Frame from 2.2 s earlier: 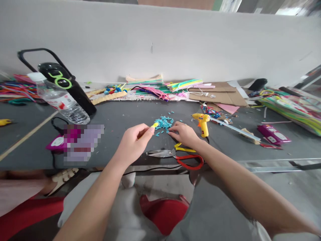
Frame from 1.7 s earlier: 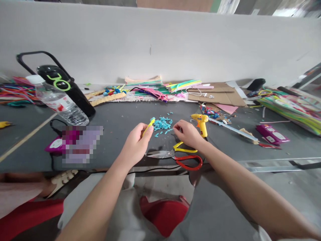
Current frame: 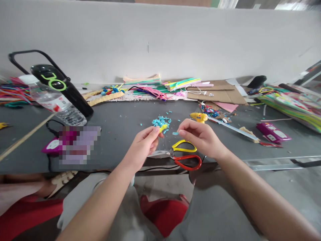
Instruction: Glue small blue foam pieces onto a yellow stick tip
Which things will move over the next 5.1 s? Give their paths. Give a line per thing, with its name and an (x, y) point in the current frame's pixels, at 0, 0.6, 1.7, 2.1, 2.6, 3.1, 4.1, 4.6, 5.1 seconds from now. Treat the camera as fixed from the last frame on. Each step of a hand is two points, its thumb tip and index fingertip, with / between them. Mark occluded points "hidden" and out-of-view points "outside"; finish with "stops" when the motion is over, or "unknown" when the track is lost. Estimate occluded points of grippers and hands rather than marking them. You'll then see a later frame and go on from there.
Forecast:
yellow stick with blue tip: (162, 129) (168, 134) (170, 137) (171, 137) (168, 130) (170, 133) (173, 134) (174, 134) (167, 132)
small blue foam piece: (175, 133) (173, 137) (174, 136) (174, 136) (172, 128) (174, 130) (177, 130) (177, 131) (171, 128)
left hand: (160, 127)/(161, 138) (166, 132)/(164, 145) (169, 135)/(163, 148) (170, 137)/(165, 148) (167, 132)/(168, 140) (169, 134)/(169, 143) (172, 134)/(171, 144) (173, 137)/(172, 147) (166, 131)/(165, 144)

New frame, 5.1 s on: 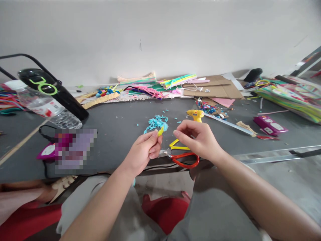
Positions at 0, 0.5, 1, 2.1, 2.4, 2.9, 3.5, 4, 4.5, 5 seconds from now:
small blue foam piece: (165, 127) (166, 129) (167, 130) (169, 132) (170, 132) (167, 129) (168, 131) (169, 132) hidden hidden
left hand: (160, 131)/(159, 144) (161, 133)/(158, 146) (161, 133)/(160, 147) (163, 134)/(162, 148) (163, 133)/(162, 148) (160, 132)/(158, 147) (161, 132)/(160, 149) (163, 133)/(164, 148) (161, 132)/(162, 139) (165, 131)/(163, 137)
right hand: (175, 134)/(179, 138) (174, 134)/(171, 127) (172, 134)/(167, 127) (171, 135)/(169, 129) (171, 137)/(169, 130) (175, 130)/(171, 127) (172, 133)/(170, 128) (171, 130)/(172, 130) (180, 135)/(195, 142) (191, 124)/(198, 125)

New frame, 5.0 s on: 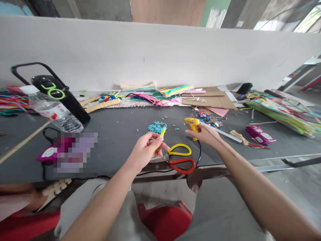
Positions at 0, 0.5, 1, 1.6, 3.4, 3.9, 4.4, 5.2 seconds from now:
yellow stick with blue tip: (162, 133) (159, 133) (159, 133) (158, 133) (143, 125) (149, 127) (147, 130) (145, 129)
yellow hot glue gun: (194, 124) (191, 128) (185, 135) (183, 135) (193, 124) stops
left hand: (164, 137)/(162, 142) (161, 135)/(158, 141) (161, 134)/(158, 141) (161, 135)/(158, 141) (146, 128)/(144, 133) (151, 130)/(149, 136) (150, 133)/(148, 138) (147, 132)/(145, 137)
right hand: (188, 131)/(195, 132) (185, 134)/(187, 139) (178, 141)/(182, 147) (178, 142)/(182, 149) (189, 133)/(200, 136) (178, 135)/(178, 134) (163, 137)/(160, 136) (155, 139)/(152, 139)

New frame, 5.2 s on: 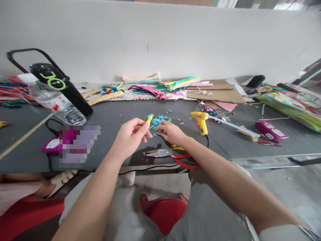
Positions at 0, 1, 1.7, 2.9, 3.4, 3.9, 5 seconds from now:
yellow stick with blue tip: (149, 121) (147, 121) (155, 125) (158, 123) (163, 127) (165, 128) (165, 129)
small blue foam piece: hidden (157, 133) (163, 129) (167, 130) (169, 126) stops
left hand: (152, 125)/(149, 130) (150, 123)/(148, 129) (162, 129)/(158, 137) (161, 127)/(161, 136) (164, 128)/(165, 137) (165, 130)/(163, 140) (166, 130)/(162, 141)
right hand: (159, 133)/(156, 133) (161, 133)/(161, 134) (164, 133)/(165, 130) (168, 132)/(170, 134) (171, 127)/(172, 131) (171, 125)/(172, 130) (171, 130)/(175, 130)

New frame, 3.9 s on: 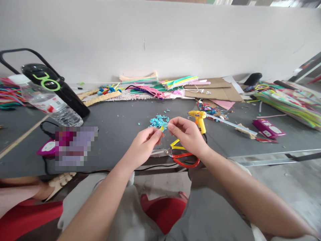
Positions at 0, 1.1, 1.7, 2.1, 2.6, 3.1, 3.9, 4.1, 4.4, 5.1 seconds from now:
right hand: (168, 125)/(170, 130) (169, 130)/(172, 129) (169, 129)/(169, 131) (170, 127)/(171, 129) (173, 128)/(183, 136) (176, 131)/(174, 130) (171, 136)/(168, 133) (171, 136)/(168, 132) (171, 135)/(170, 130) (171, 133)/(169, 134)

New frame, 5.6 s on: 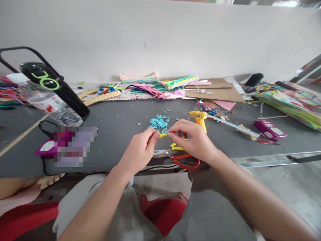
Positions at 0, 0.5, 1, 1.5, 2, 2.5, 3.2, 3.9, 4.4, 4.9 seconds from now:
yellow stick with blue tip: (162, 135) (163, 134) (162, 133) (157, 131) (153, 127) (156, 130) (163, 134) (160, 132) (157, 129) (156, 129)
left hand: (159, 134)/(157, 142) (160, 136)/(158, 140) (159, 133)/(157, 142) (154, 130)/(153, 140) (149, 127)/(146, 137) (153, 130)/(151, 136) (159, 136)/(158, 140) (156, 132)/(154, 141) (156, 130)/(154, 138) (154, 128)/(152, 139)
right hand: (171, 134)/(169, 136) (171, 134)/(170, 132) (182, 122)/(186, 134) (184, 127)/(188, 139) (171, 154)/(172, 157) (172, 133)/(166, 121) (172, 135)/(168, 135) (179, 125)/(180, 132) (195, 139)/(213, 144) (193, 122)/(194, 123)

